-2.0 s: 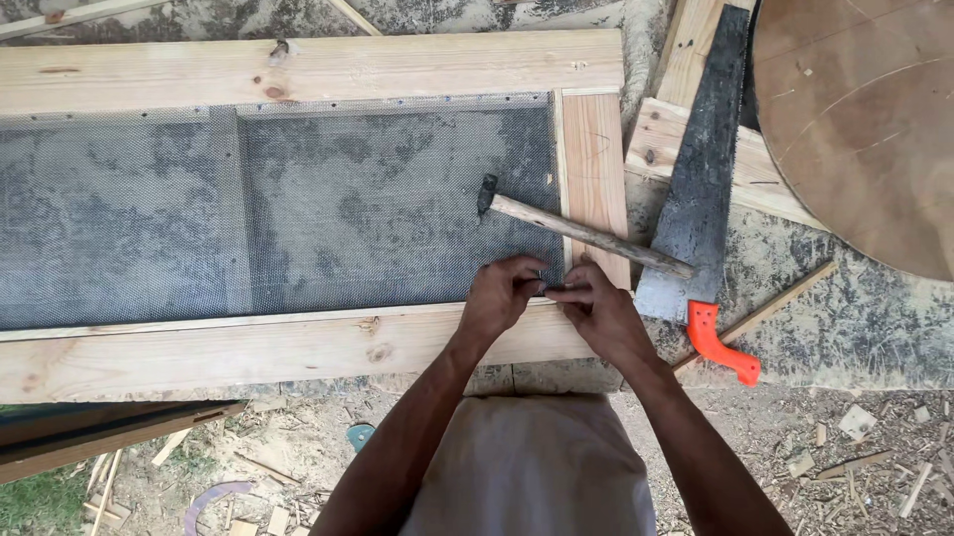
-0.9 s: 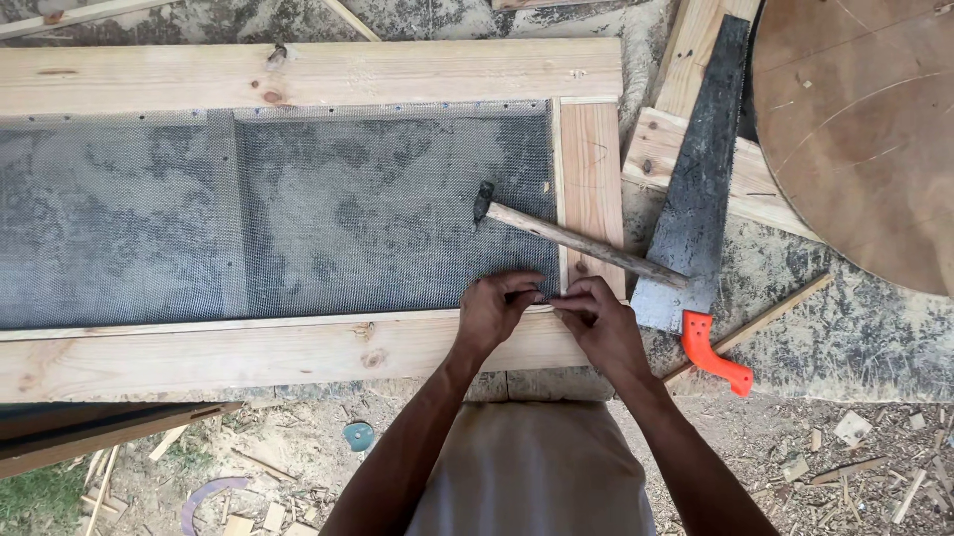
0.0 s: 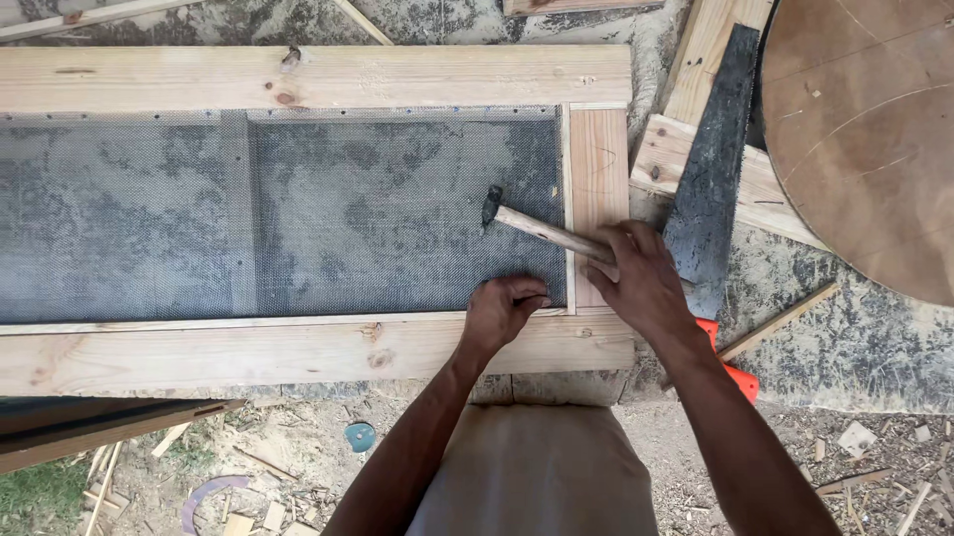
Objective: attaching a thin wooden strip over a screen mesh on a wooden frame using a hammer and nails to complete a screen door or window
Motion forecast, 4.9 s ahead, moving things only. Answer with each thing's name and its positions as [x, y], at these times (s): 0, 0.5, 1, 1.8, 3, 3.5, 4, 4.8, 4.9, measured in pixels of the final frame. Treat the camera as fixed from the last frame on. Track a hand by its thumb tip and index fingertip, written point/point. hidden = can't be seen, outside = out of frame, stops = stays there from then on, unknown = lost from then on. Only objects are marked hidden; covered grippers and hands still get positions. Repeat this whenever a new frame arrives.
wooden-handled hammer: [577, 244] [581, 231] [629, 302] [623, 307] [615, 309] [618, 296] [617, 289] [617, 317] [620, 298]
right hand: [585, 268]/[597, 232] [597, 268]/[606, 259] [677, 362]/[654, 304] [669, 359]/[639, 300] [660, 362]/[625, 304] [667, 355]/[639, 295] [662, 352]/[642, 288] [667, 365]/[633, 312] [675, 361]/[642, 299]

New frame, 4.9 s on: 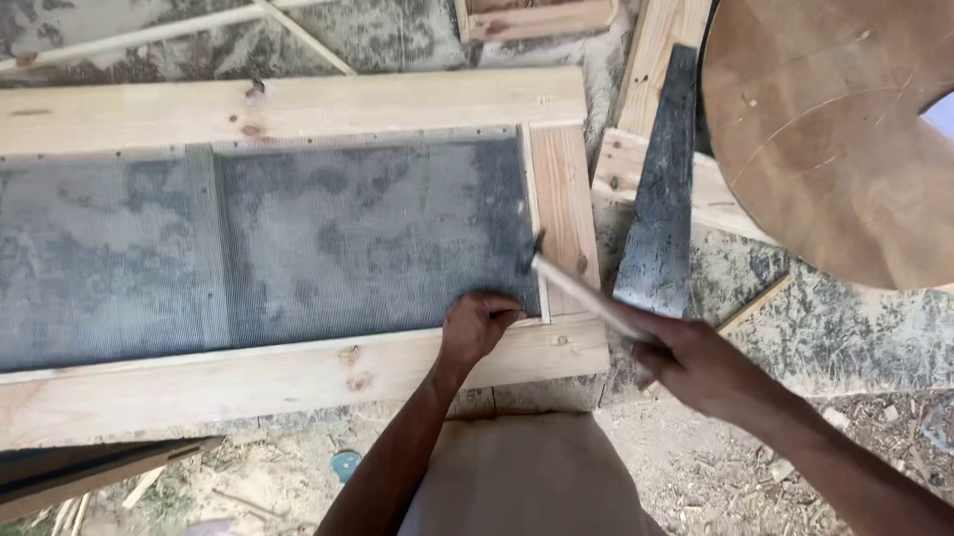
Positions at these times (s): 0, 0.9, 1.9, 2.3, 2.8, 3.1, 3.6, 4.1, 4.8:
wooden-handled hammer: [587, 298] [582, 318] [577, 315] [586, 309] [584, 317] [585, 272] [584, 320] [584, 281] [577, 319]
left hand: [516, 315]/[524, 302] [521, 310]/[521, 306] [510, 315]/[516, 304] [519, 322]/[513, 317] [511, 327]/[508, 321] [512, 325]/[508, 319] [510, 325]/[504, 323] stops
right hand: [642, 354]/[608, 297] [623, 366]/[589, 311] [620, 365]/[584, 310] [629, 371]/[616, 328] [642, 373]/[608, 317] [646, 348]/[625, 286] [637, 375]/[604, 322] [647, 354]/[621, 284] [634, 376]/[600, 325]

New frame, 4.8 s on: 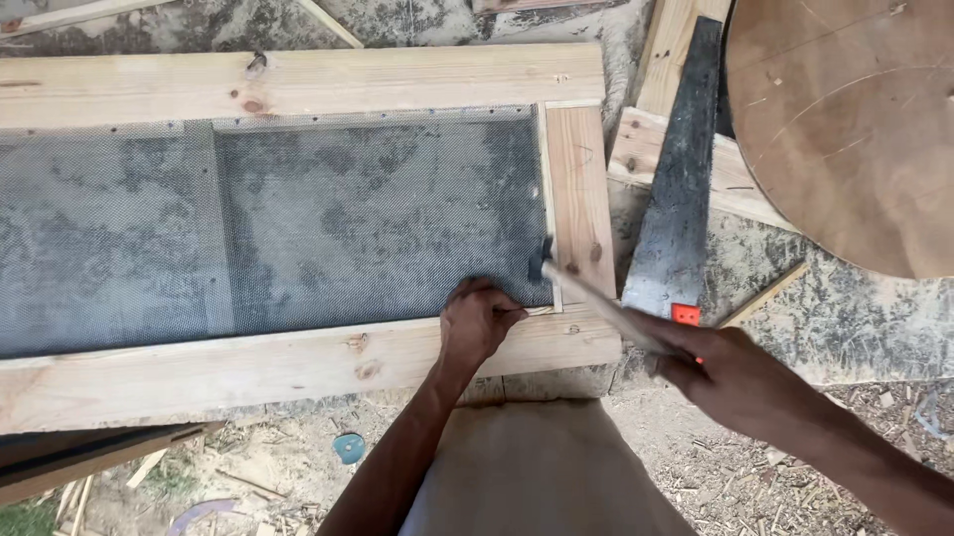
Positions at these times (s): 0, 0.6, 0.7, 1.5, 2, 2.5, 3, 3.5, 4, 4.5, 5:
wooden-handled hammer: [601, 305] [618, 259] [616, 271] [620, 259] [606, 324] [605, 325] [606, 303] [615, 268] [625, 245] [591, 339] [597, 344]
left hand: [522, 313]/[516, 308] [539, 345]/[521, 305] [540, 371]/[517, 302] [517, 374]/[512, 304] stops
right hand: [659, 365]/[624, 312] [667, 344]/[649, 272] [666, 354]/[647, 279] [664, 347]/[654, 278] [649, 383]/[613, 349] [656, 386]/[621, 326] [652, 378]/[633, 314] [660, 363]/[648, 286] [666, 363]/[668, 288] [639, 413]/[607, 350] [649, 410]/[615, 353]

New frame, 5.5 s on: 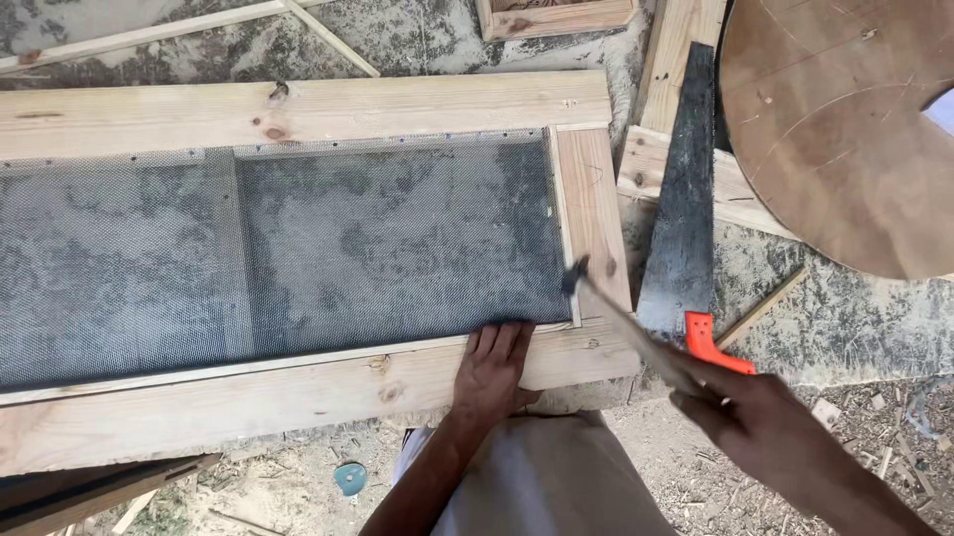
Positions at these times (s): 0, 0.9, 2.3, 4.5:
wooden-handled hammer: [632, 332] [627, 300] [607, 260] [607, 260]
wooden frame with screen mesh: [313, 250] [313, 250] [305, 261] [444, 1]
long thin wooden strip: [279, 365] [279, 365] [263, 351] hidden
left hand: [536, 396]/[530, 321] [536, 394]/[531, 323] [505, 423]/[498, 318] [603, 37]/outside
right hand: [677, 403]/[653, 343] [684, 386]/[657, 317] [709, 390]/[621, 379] [688, 242]/[642, 166]

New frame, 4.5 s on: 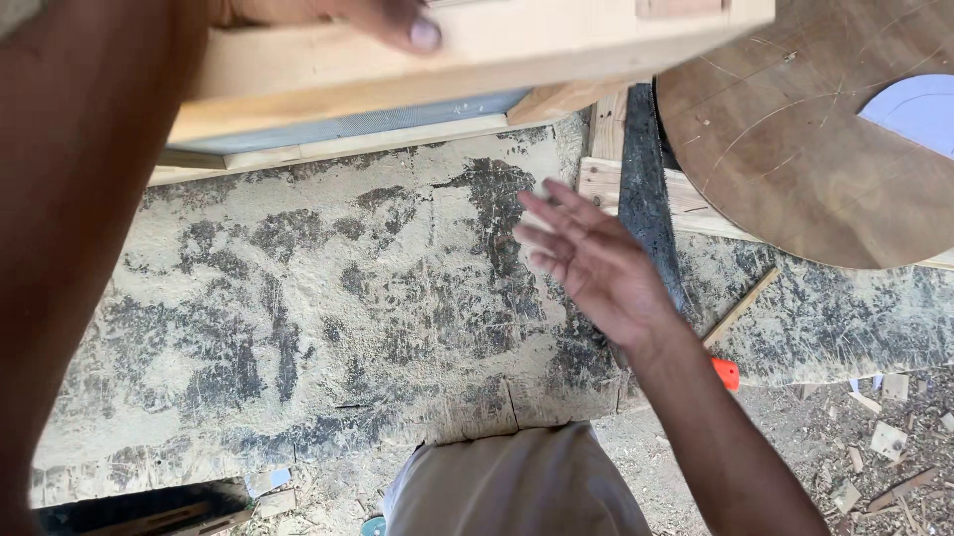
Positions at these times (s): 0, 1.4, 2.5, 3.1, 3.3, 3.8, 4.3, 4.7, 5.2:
wooden frame with screen mesh: [388, 82] [265, 292] [272, 296] [279, 292] stops
long thin wooden strip: hidden [238, 385] [242, 390] [255, 395] [255, 395] [255, 395] [255, 395] [255, 395] [235, 389]
left hand: [438, 91]/[458, 61] [415, 413]/[429, 361] [449, 411]/[432, 342] [405, 300]/[398, 288] [407, 295]/[393, 283] [402, 288]/[388, 280] [407, 298]/[403, 289] [387, 342]/[388, 329] [388, 326]/[388, 312]
right hand: [575, 230]/[546, 180] [496, 405]/[493, 419] [593, 288]/[605, 252] [493, 76]/[483, 68] [512, 65]/[499, 67] [499, 56]/[501, 58] [447, 235]/[435, 215] [383, 334]/[389, 317] [417, 350]/[408, 338]

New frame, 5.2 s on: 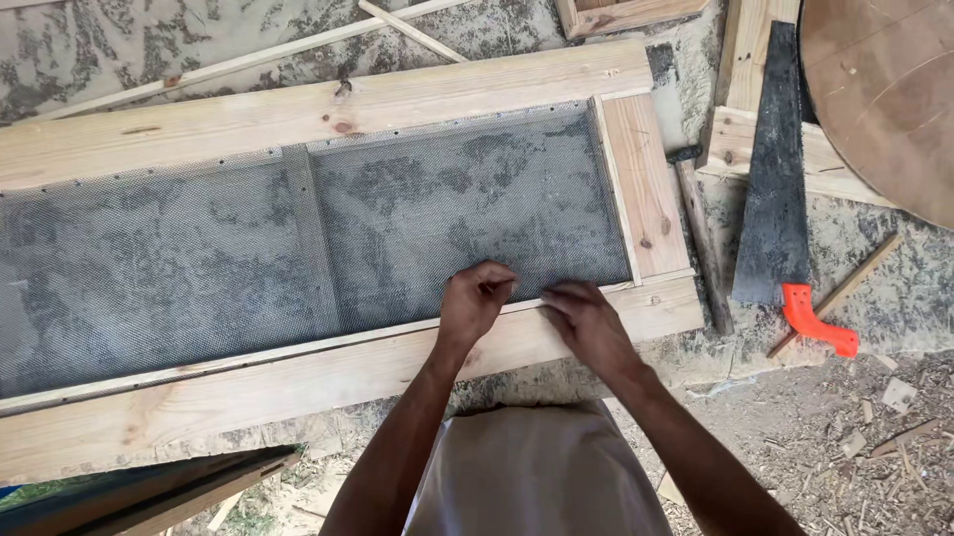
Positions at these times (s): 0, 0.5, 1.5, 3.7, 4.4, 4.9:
long thin wooden strip: [331, 344] [333, 345] [331, 342] [333, 347] [348, 341] [352, 340]
left hand: [514, 284]/[516, 269] [502, 284]/[507, 274] [140, 303]/[132, 304] [117, 318]/[124, 316] [525, 275]/[525, 264] [528, 275]/[528, 266]
right hand: [548, 310]/[536, 297] [535, 304]/[540, 300] [390, 358]/[371, 329] [490, 381]/[486, 303] [493, 370]/[495, 314] [553, 353]/[575, 278]

